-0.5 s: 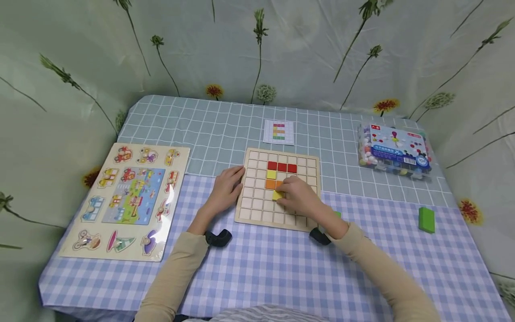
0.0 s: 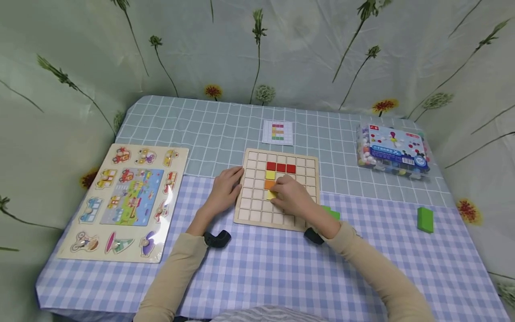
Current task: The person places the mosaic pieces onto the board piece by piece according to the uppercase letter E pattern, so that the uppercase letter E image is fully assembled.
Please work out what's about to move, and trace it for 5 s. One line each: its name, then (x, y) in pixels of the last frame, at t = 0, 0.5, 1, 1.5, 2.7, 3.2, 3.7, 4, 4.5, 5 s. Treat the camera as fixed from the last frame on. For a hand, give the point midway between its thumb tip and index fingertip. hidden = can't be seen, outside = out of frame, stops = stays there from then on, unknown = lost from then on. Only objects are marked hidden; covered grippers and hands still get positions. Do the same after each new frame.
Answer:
green square mosaic tile: (326, 209) (326, 209) (326, 209) (326, 209) (326, 207) (296, 203) (275, 206) (273, 207) (268, 205) (268, 205)
right hand: (270, 197) (267, 196) (300, 198) (322, 203) (324, 208) (294, 205) (272, 208) (270, 209) (265, 208) (290, 204)

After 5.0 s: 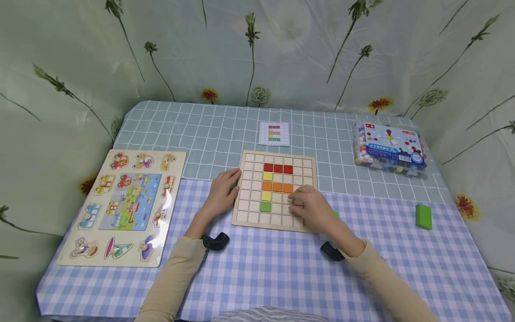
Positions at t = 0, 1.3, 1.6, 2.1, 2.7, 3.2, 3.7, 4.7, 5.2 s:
green square mosaic tile: (336, 215) (334, 215) (335, 214) (318, 207) (289, 207) (279, 207) stops
right hand: (287, 204) (333, 217) (334, 216) (317, 209) (287, 210) (277, 210) (275, 209) (325, 214) (336, 224)

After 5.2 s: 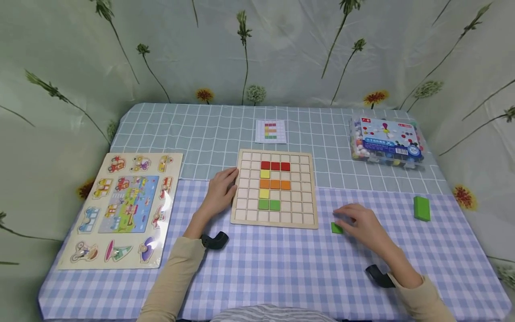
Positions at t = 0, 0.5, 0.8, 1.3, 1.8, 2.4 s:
green square mosaic tile: (336, 228) (337, 228) (333, 222) (308, 207) (291, 203) (287, 207)
right hand: (333, 219) (334, 230) (331, 225) (307, 209) (288, 206) (284, 211)

